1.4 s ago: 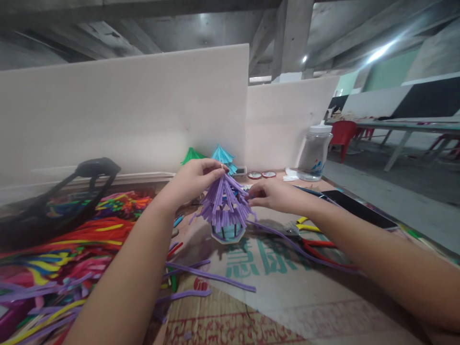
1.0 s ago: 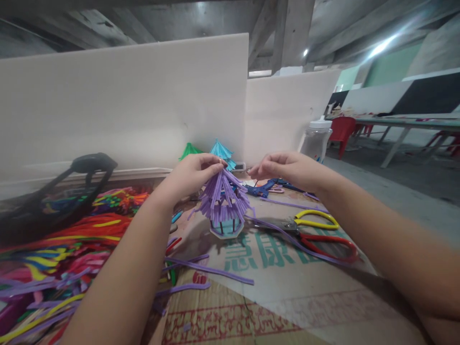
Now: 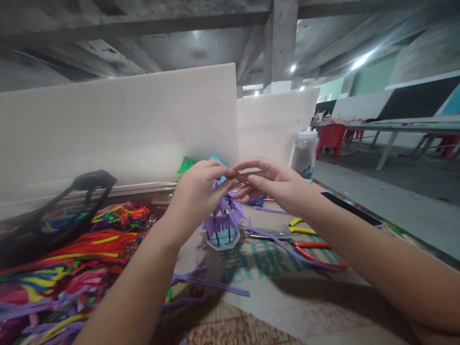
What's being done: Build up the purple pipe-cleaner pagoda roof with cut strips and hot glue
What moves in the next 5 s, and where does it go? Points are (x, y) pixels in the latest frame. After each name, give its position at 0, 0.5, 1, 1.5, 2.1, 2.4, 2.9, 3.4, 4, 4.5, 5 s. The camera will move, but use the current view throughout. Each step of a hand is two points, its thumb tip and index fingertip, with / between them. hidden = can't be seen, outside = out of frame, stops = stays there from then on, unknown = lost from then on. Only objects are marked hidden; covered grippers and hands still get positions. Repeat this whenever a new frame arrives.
left hand: (239, 180)/(239, 179) (209, 164)/(202, 174) (234, 199)/(243, 190) (217, 181)/(215, 175) (217, 188)/(220, 182) (217, 187)/(221, 182) (194, 158)/(196, 169) (202, 164)/(200, 168) (194, 161)/(196, 174) (203, 166)/(203, 173) (236, 192)/(227, 197)
right hand: (241, 179)/(234, 172) (252, 166)/(247, 159) (245, 179)/(239, 178) (233, 208)/(242, 216) (230, 209)/(236, 216) (231, 207)/(237, 214) (237, 192)/(247, 202) (243, 186)/(249, 193) (236, 197)/(231, 194) (232, 210)/(219, 200) (233, 199)/(234, 203)

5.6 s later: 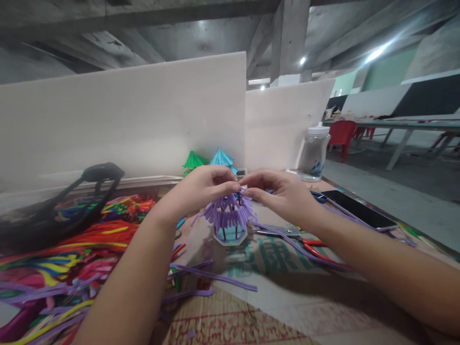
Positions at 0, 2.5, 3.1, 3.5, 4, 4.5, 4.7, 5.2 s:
left hand: (242, 186)/(236, 192) (221, 164)/(220, 162) (228, 185)/(230, 175) (228, 182)/(230, 179) (214, 156)/(214, 171) (216, 163)/(213, 166) (208, 146)/(202, 155) (203, 158)/(199, 157)
right hand: (244, 190)/(238, 187) (271, 258)/(262, 262) (245, 200)/(230, 196) (244, 202)/(230, 200) (244, 203)/(231, 197) (255, 185)/(242, 180) (254, 186)/(241, 182) (260, 187)/(252, 186)

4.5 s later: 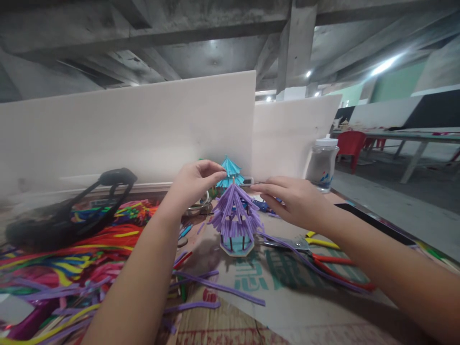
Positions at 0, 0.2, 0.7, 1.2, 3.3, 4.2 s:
small metal snips: hidden hidden hidden hidden (301, 198) (248, 194)
left hand: (227, 173)/(223, 176) (220, 158)/(214, 165) (215, 168)/(210, 166) (204, 176)/(207, 179) (235, 184)/(236, 186) (235, 184)/(238, 186)
right hand: (264, 195)/(250, 190) (263, 196)/(250, 192) (269, 198)/(260, 196) (283, 211)/(286, 216) (301, 200)/(310, 203) (256, 192)/(245, 191)

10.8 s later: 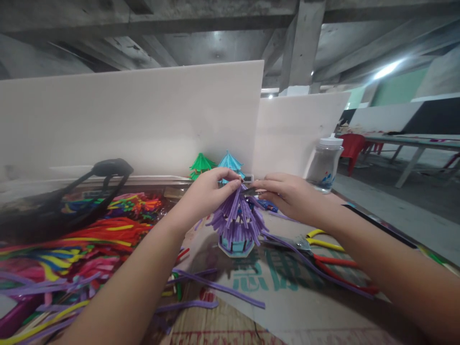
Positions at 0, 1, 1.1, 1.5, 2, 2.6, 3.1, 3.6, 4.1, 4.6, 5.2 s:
small metal snips: (254, 192) (254, 191) (254, 191) (256, 191) (259, 194) (253, 200) (256, 196) (256, 203) (254, 205) (256, 201) (261, 206)
left hand: (240, 181)/(241, 184) (240, 182)/(241, 184) (241, 182)/(242, 184) (242, 182)/(242, 185) (239, 181)/(238, 183) (238, 181)/(237, 183) (237, 180)/(237, 183) (233, 179)/(232, 182) stops
right hand: (262, 192)/(248, 187) (261, 190)/(247, 186) (261, 191)/(247, 186) (261, 191)/(248, 190) (264, 195)/(253, 188) (258, 200)/(249, 197) (262, 198)/(252, 195) (259, 205)/(251, 202) (258, 205)/(250, 203) (261, 202)/(252, 198) (257, 206)/(262, 205)

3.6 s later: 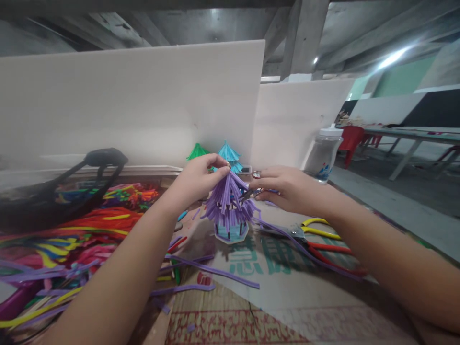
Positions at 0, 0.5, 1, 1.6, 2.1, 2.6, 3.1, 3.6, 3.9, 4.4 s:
small metal snips: (253, 192) (251, 193) (253, 189) (257, 194) (244, 216) (250, 208) (249, 210) (256, 169) (257, 176) (269, 201)
right hand: (256, 195)/(248, 191) (255, 194)/(247, 192) (258, 191)/(250, 188) (254, 195)/(259, 194) (250, 210)/(252, 208) (245, 201)/(252, 200) (245, 198)/(250, 200) (261, 175)/(261, 177) (263, 177)/(255, 183) (274, 203)/(268, 201)

